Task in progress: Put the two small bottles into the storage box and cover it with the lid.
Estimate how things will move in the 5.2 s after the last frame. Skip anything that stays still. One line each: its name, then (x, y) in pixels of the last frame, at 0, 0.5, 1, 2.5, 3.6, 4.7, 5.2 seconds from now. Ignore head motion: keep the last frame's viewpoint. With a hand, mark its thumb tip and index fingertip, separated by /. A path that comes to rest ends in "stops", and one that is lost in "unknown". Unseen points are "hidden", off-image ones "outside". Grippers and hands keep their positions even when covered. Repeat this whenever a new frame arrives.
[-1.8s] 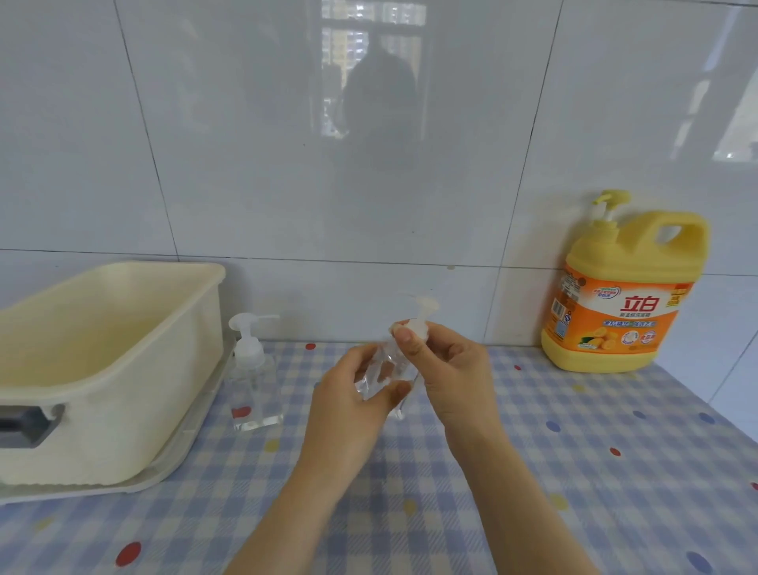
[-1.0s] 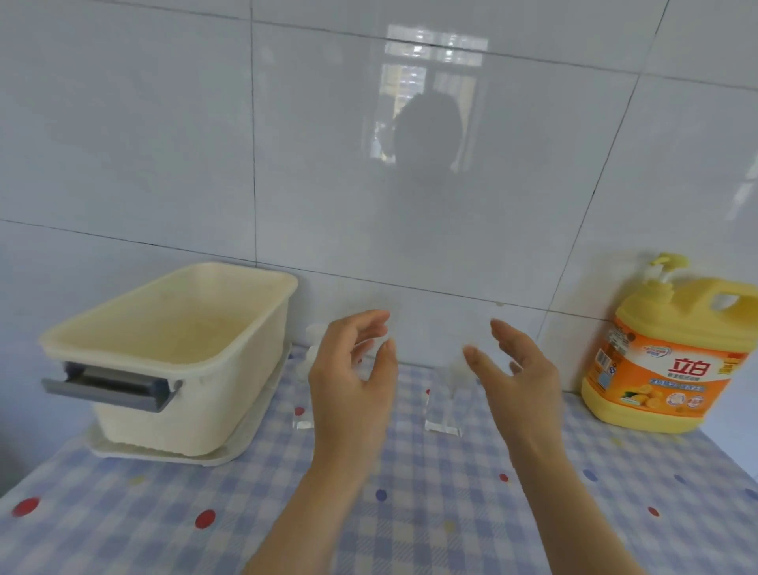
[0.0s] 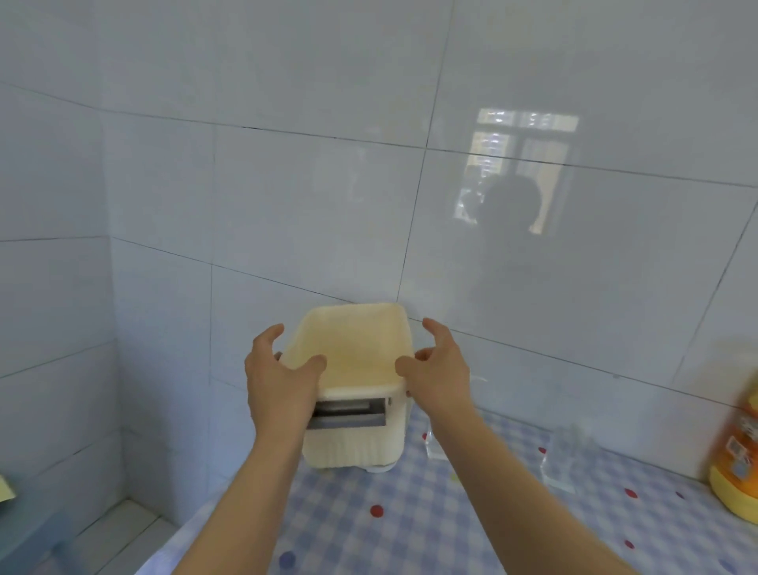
small clear pump bottle: (565, 456) (565, 456) hidden hidden hidden (579, 452) (716, 423)
small clear pump bottle: (438, 436) hidden hidden (556, 412) (470, 496) (453, 411) (475, 421)
cream storage box with gray latches: (353, 382) (388, 407) (381, 434) (495, 424) (500, 456) (463, 374) (494, 384)
left hand: (319, 354)/(279, 318) (316, 351)/(265, 323) (329, 359)/(300, 377) (409, 383)/(388, 395) (424, 404)/(412, 407) (405, 358)/(389, 363) (430, 359)/(415, 373)
right hand: (404, 363)/(422, 317) (469, 379)/(468, 338) (504, 393)/(494, 381) (641, 350)/(635, 357) (649, 395)/(620, 376) (585, 413)/(578, 391) (729, 338)/(706, 327)

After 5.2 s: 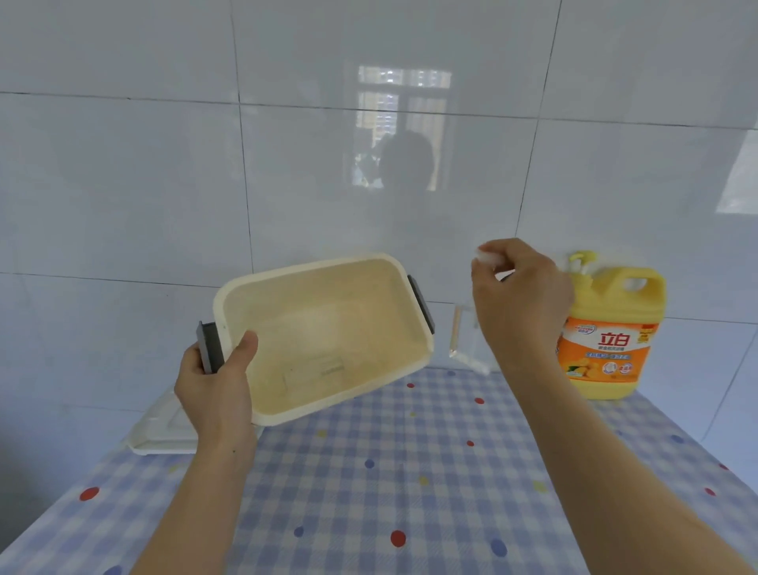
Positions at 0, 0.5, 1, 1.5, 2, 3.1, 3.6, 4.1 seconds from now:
small clear pump bottle: (478, 326) (395, 365) (389, 401) (398, 416) hidden hidden hidden hidden
small clear pump bottle: (322, 377) (382, 437) (384, 457) (394, 441) hidden hidden hidden hidden
cream storage box with gray latches: (322, 338) (409, 402) (407, 417) (407, 417) (424, 416) (429, 422) stops
white box lid with gray handle: (173, 424) (173, 424) (173, 424) (173, 424) (173, 424) (173, 424) (173, 424) (217, 395)
left hand: (254, 328)/(236, 345) (328, 365)/(315, 375) (321, 379)/(308, 382) (336, 365)/(322, 370) (326, 358)/(340, 370) (170, 357)/(182, 341) (164, 396)/(163, 373) (137, 397)/(137, 371)
right hand: (493, 252)/(481, 246) (435, 333)/(432, 330) (449, 407)/(447, 377) (441, 347)/(416, 337) (527, 368)/(518, 344) (291, 365)/(272, 359) (210, 433)/(197, 417) (208, 436)/(204, 428)

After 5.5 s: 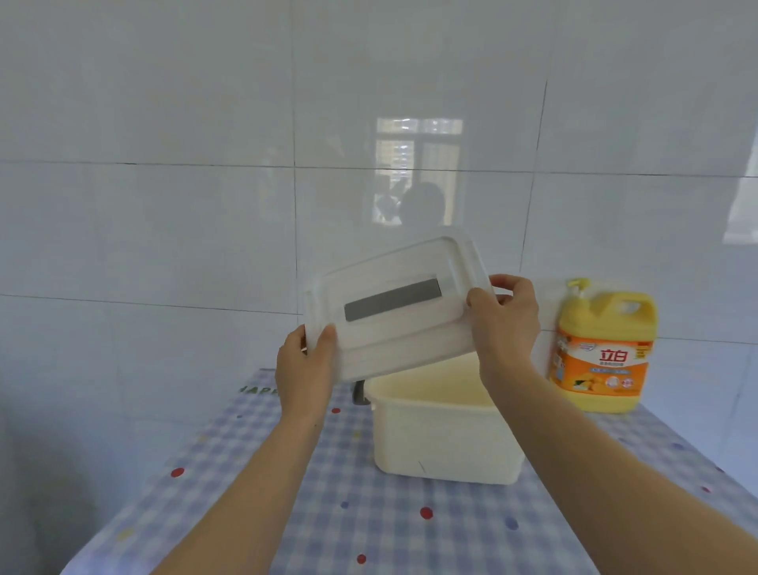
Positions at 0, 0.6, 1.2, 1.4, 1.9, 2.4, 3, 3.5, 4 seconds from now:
white box lid with gray handle: (396, 305) (452, 356) (449, 373) (449, 374) (449, 376) (435, 376) (429, 377) (427, 378) (437, 374)
left hand: (327, 327)/(326, 328) (392, 360)/(379, 376) (381, 371)/(377, 379) (382, 373)/(377, 376) (385, 375)/(380, 371) (449, 360)/(433, 329) (477, 387)/(459, 360) (477, 386)/(457, 360) (390, 349)/(372, 327)
right hand: (482, 292)/(490, 275) (528, 365)/(527, 367) (521, 376)/(522, 371) (524, 379)/(523, 376) (522, 386)/(529, 397) (508, 383)/(511, 388) (504, 378)/(513, 370) (512, 381)/(514, 359) (455, 353)/(446, 339)

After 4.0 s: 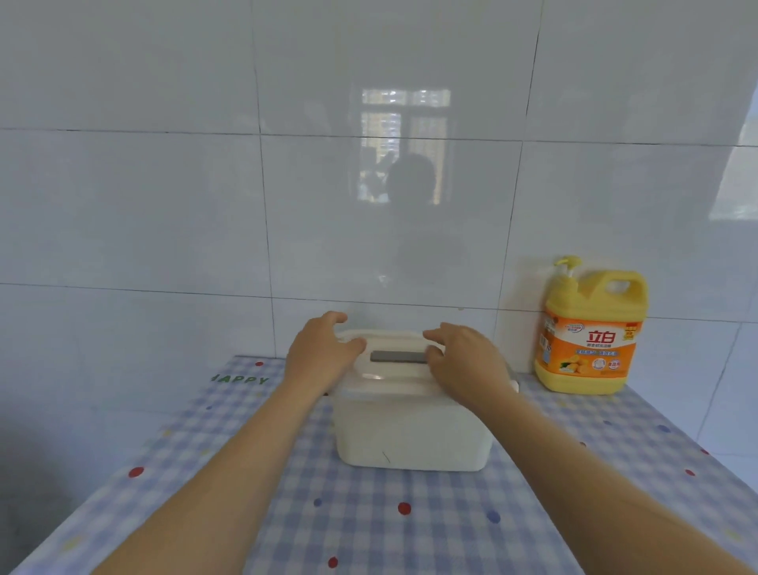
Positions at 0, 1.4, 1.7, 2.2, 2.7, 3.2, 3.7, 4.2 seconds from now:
cream storage box with gray latches: (415, 408) (418, 414) (418, 414) (413, 408) (411, 410) (383, 391) (291, 360) (276, 353)
white box lid with gray handle: (416, 360) (418, 363) (420, 364) (414, 362) (416, 361) (383, 346) (287, 321) (271, 317)
left hand: (364, 335)/(346, 311) (337, 358)/(320, 371) (336, 356)/(333, 360) (352, 342)/(323, 329) (356, 362)/(335, 352) (332, 354)/(311, 342) (232, 329)/(210, 313) (221, 324)/(204, 310)
right hand: (434, 339)/(425, 323) (390, 350)/(375, 349) (393, 353)/(378, 356) (482, 355)/(474, 329) (493, 369)/(496, 386) (449, 356)/(456, 372) (343, 333)/(350, 339) (317, 326)/(329, 327)

